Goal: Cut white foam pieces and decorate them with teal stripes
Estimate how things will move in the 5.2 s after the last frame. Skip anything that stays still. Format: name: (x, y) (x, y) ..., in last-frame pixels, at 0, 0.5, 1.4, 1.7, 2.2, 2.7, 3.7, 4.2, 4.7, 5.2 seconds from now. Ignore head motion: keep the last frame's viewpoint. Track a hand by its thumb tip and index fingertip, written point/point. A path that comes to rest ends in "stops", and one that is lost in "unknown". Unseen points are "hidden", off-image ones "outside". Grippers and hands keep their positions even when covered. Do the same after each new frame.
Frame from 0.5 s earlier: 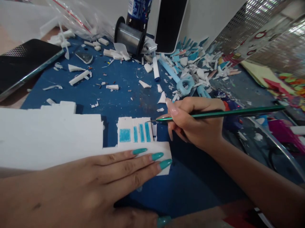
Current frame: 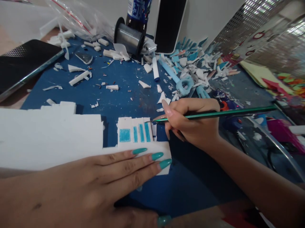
green-handled craft knife: (212, 115) (205, 112) (208, 115) (209, 116) (214, 118) (220, 118) (214, 112) (216, 113) (213, 114) (217, 113)
white foam sheet with teal stripes: (76, 139) (76, 139) (70, 123) (68, 119) (70, 117) (70, 117) (70, 109) stops
left hand: outside/(171, 214) (126, 227)/(169, 215) unknown
right hand: (161, 109)/(178, 132) (158, 111)/(180, 129) (164, 112)/(178, 129) (166, 113)/(181, 132) (170, 117)/(183, 134) (171, 114)/(187, 135) (170, 117)/(187, 131) (169, 113)/(191, 131) (168, 117)/(190, 130) (170, 114)/(194, 129)

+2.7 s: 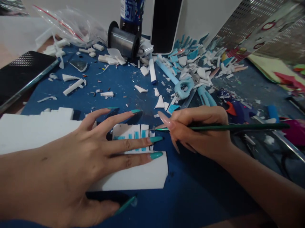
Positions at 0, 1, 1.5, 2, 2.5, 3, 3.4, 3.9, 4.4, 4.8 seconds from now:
green-handled craft knife: (217, 128) (210, 121) (213, 122) (210, 123) (214, 122) (217, 121) (216, 122) (214, 121) (213, 125) (223, 122)
white foam sheet with teal stripes: (62, 129) (61, 121) stops
left hand: (118, 190)/(153, 156) (109, 199)/(155, 166) (112, 199)/(155, 162) (109, 213)/(156, 162) (104, 211)/(155, 163) (107, 207)/(155, 163) (109, 198)/(156, 164) (109, 199)/(155, 163) (111, 196)/(154, 165) (108, 201)/(154, 165)
right hand: (165, 122)/(182, 145) (163, 125)/(182, 141) (163, 122)/(186, 140) (162, 126)/(186, 140) (163, 122)/(190, 138) (163, 122)/(190, 138) (162, 123)/(189, 137) (163, 120)/(195, 135) (161, 122)/(191, 137) (168, 118)/(198, 138)

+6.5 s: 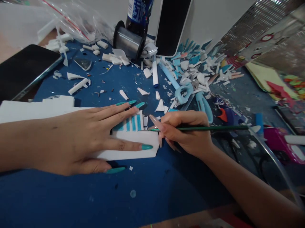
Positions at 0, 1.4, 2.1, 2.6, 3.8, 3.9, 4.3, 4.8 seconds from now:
green-handled craft knife: (198, 129) (199, 129) (206, 126) (218, 128) (201, 117) (192, 116) (183, 86) (185, 73)
left hand: (111, 164)/(146, 148) (113, 161)/(147, 146) (112, 161)/(145, 146) (112, 160)/(144, 147) (120, 127)/(117, 82) (119, 136)/(116, 89) (125, 117)/(127, 80) unknown
right hand: (158, 125)/(173, 141) (155, 127)/(177, 139) (167, 125)/(186, 140) (171, 123)/(190, 143) (190, 93)/(181, 92) (191, 91)/(177, 91) (191, 76)/(179, 71) (195, 64)/(179, 55)

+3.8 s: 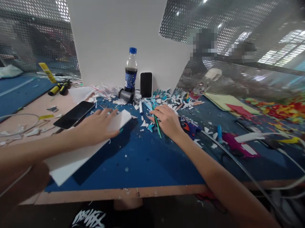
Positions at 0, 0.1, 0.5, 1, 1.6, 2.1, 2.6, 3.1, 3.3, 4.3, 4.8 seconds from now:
green-handled craft knife: (157, 124) (156, 125) (152, 112) (151, 107) (149, 107) (146, 113) (146, 114) (143, 113) stops
white foam sheet with teal stripes: (88, 149) (89, 156) (94, 140) (91, 122) stops
small clear triangular shard: hidden hidden hidden hidden (110, 105) (119, 135) (120, 136) stops
right hand: (153, 114)/(150, 115) (154, 114)/(150, 114) (156, 107)/(151, 105) (156, 102)/(149, 99) (155, 104)/(149, 98) (149, 109)/(144, 106) (150, 108)/(144, 107) (153, 107)/(144, 102) (162, 97)/(156, 94) (164, 123)/(157, 123) (163, 124)/(152, 124)

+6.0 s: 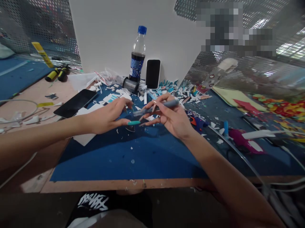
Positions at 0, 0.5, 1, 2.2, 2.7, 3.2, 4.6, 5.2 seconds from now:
small clear triangular shard: (131, 129) (131, 129) (131, 129) (126, 121) (126, 122) (126, 123) hidden hidden
gray marker pen: (162, 106) (172, 118) (148, 105) (139, 115) (137, 116) (136, 116) stops
translucent marker cap: (139, 113) hidden hidden hidden hidden hidden (106, 108) (109, 116)
left hand: (132, 119)/(131, 109) (117, 124)/(113, 128) (129, 176)/(125, 153) (127, 169)/(125, 150) (127, 167)/(125, 150) (127, 165)/(125, 150) (124, 119)/(111, 114) (123, 122)/(112, 121)
right hand: (157, 102)/(157, 104) (166, 91)/(155, 115) (133, 105)/(136, 107) (128, 116)/(131, 122) (128, 118)/(125, 124) (126, 119)/(129, 126) (137, 106)/(134, 112) (134, 107)/(136, 116)

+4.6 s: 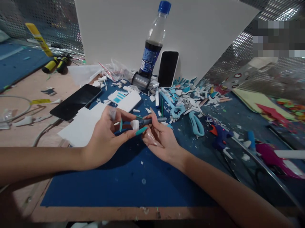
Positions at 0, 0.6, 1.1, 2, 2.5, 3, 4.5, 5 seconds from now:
gray marker pen: (145, 122) (147, 124) (153, 122) (163, 129) (186, 120) (184, 121) (154, 149) (162, 113)
translucent marker cap: (112, 115) (115, 125) (118, 116) (124, 119) (126, 119) (128, 121) (138, 148) (153, 108)
left hand: (135, 129)/(118, 122) (132, 133)/(119, 133) (135, 128)/(122, 125) (135, 130)/(126, 128) (139, 131)/(128, 128) (136, 132)/(128, 127) (131, 145)/(127, 155) (120, 113)/(129, 101)
right hand: (150, 111)/(146, 119) (147, 113)/(148, 125) (152, 115)/(153, 122) (159, 122)/(158, 128) (180, 114)/(182, 121) (179, 116)/(179, 120) (152, 151)/(144, 152) (167, 114)/(167, 118)

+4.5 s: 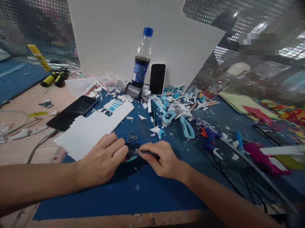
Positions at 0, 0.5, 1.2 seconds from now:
white foam sheet with teal stripes: (93, 128) (93, 128) (89, 113)
gray marker pen: (145, 153) (153, 119) (149, 119)
translucent marker cap: (131, 153) (145, 115) (146, 114)
left hand: (123, 151)/(120, 161) (114, 121)/(122, 109) (121, 115)/(121, 116)
right hand: (143, 155)/(136, 157) (158, 120)/(158, 123) (127, 148)/(141, 135)

